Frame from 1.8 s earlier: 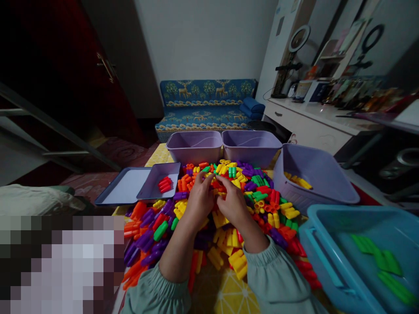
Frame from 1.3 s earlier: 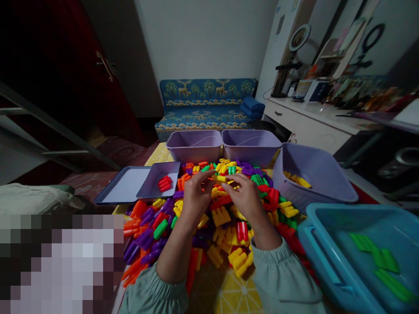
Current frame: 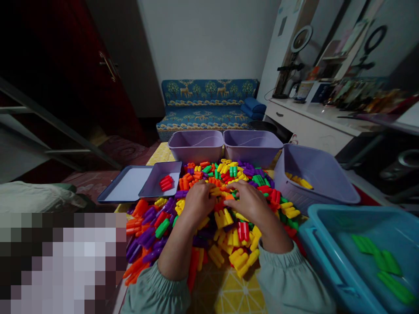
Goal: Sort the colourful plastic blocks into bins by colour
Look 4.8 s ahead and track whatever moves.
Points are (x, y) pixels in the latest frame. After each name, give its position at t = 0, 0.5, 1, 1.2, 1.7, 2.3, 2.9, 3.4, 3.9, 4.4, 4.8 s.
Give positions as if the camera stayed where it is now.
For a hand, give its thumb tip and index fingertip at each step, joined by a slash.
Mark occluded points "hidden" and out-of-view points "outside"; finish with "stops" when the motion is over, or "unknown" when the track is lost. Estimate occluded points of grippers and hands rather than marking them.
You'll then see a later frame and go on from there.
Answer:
red plastic block: (264, 189) (264, 189) (264, 189) (264, 189) (263, 189) (247, 189) (226, 183) (217, 182) (153, 182) (154, 185) (156, 188)
yellow plastic block: hidden hidden hidden hidden hidden hidden hidden hidden (189, 219) (189, 219) (198, 189)
left hand: (212, 195)/(217, 189) (211, 181)/(211, 189) (209, 172)/(212, 183) (203, 177)/(202, 187) (205, 183)/(206, 177) (219, 188)/(224, 182) (230, 192)/(229, 184) (225, 184)/(221, 178) (157, 177)/(151, 174) (196, 205)/(192, 201) (199, 186)/(199, 181)
right hand: (226, 201)/(225, 189) (230, 185)/(229, 186) (227, 179)/(224, 177) (235, 183)/(233, 183) (261, 188)/(254, 180) (246, 193)/(239, 184) (229, 181)/(230, 177) (224, 182)/(221, 177) (236, 177)/(233, 174) (221, 195)/(218, 191) (219, 191)/(217, 186)

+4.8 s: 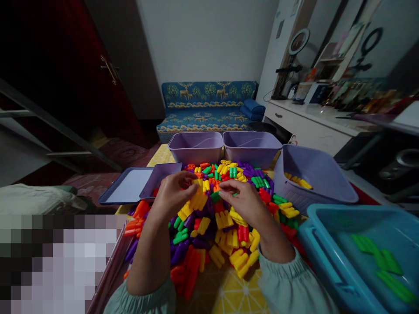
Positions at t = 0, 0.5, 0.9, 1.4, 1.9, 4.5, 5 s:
yellow plastic block: (198, 189) (218, 180) (256, 165) (297, 180) stops
purple plastic block: hidden hidden hidden hidden (235, 191) (217, 179) (219, 181)
left hand: (199, 187)/(199, 181) (222, 183)/(219, 178) (215, 184)/(213, 176) (211, 191)/(214, 179) (209, 190)/(212, 188) (216, 178)/(214, 185) (222, 184)/(217, 191)
right hand: (219, 192)/(217, 187) (216, 184)/(216, 179) (258, 167)/(257, 171) (249, 182)/(246, 171) (238, 192)/(233, 187) (219, 187)/(218, 183) (219, 184)/(219, 180)

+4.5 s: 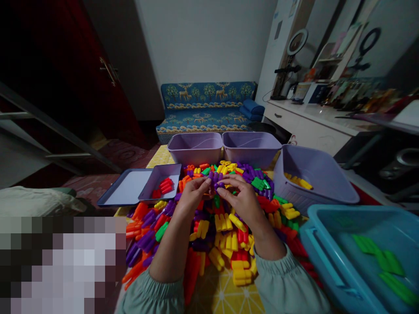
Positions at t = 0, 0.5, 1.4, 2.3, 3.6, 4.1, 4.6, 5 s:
purple plastic block: (217, 180) (218, 182) (220, 184) (242, 137) hidden hidden hidden hidden
left hand: (215, 179)/(214, 186) (221, 185)/(217, 192) (219, 186)/(216, 196) (231, 153)/(237, 143) (235, 166)/(244, 152) (218, 194)/(222, 181) (209, 205)/(211, 193) (210, 207)/(212, 193)
right hand: (218, 188)/(217, 184) (219, 185)/(219, 181) (222, 184)/(219, 181) (244, 131)/(243, 132) (246, 131)/(243, 131) (255, 169)/(253, 167) (251, 183)/(249, 175) (247, 188)/(247, 174)

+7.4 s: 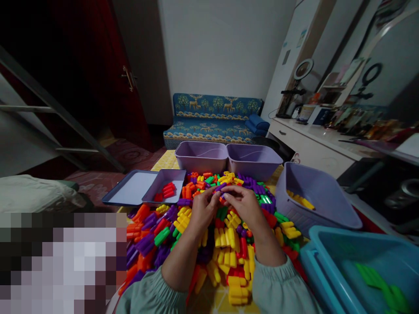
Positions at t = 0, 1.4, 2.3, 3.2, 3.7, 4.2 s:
green plastic block: hidden (235, 188) (356, 287) stops
orange plastic block: hidden hidden hidden (229, 200) (233, 192) (233, 190)
left hand: (220, 192)/(222, 187) (224, 199)/(225, 196) (215, 204)/(218, 197) (218, 204)/(223, 194) (220, 198)/(222, 194) (219, 192)/(221, 190)
right hand: (225, 192)/(222, 188) (236, 192)/(234, 188) (300, 182)/(293, 181) (236, 202)/(235, 200) (235, 196)/(234, 194) (237, 189)/(235, 187)

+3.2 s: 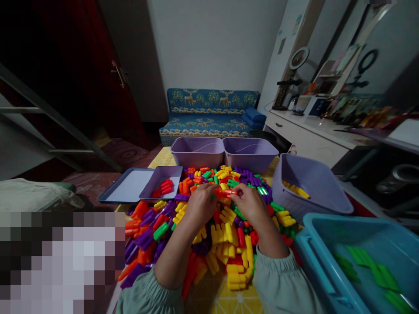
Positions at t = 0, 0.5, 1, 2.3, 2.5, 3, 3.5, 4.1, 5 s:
orange plastic block: (226, 194) (229, 186) (229, 183) (227, 190) (227, 190) hidden hidden hidden hidden
orange plastic block: hidden hidden hidden hidden hidden (206, 195) (214, 189) (216, 187) hidden
left hand: (216, 197)/(220, 187) (216, 192)/(219, 188) (216, 186)/(218, 184) (200, 186)/(201, 181) (193, 202)/(197, 195) (206, 201)/(209, 193) (216, 190)/(216, 190) (214, 189)/(215, 178) (215, 200)/(224, 187)
right hand: (233, 195)/(232, 193) (232, 189)/(231, 187) (233, 182)/(231, 180) (241, 185)/(243, 179) (239, 190)/(239, 182) (219, 210)/(216, 200) (219, 195)/(219, 188) (219, 192)/(221, 180) (230, 194)/(229, 184)

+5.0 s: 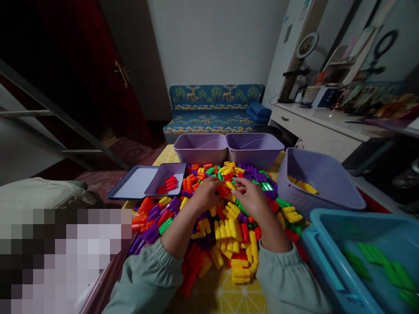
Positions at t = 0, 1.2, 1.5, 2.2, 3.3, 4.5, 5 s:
left hand: (219, 195)/(227, 183) (213, 192)/(215, 184) (192, 182)/(196, 174) (200, 181)/(203, 172) (221, 185)/(223, 173) (219, 193)/(221, 181) (226, 183)/(222, 173)
right hand: (233, 189)/(232, 180) (217, 195)/(214, 185) (206, 210)/(205, 188) (214, 185)/(216, 181) (211, 186)/(214, 178) (216, 188)/(216, 181) (221, 185)/(222, 184)

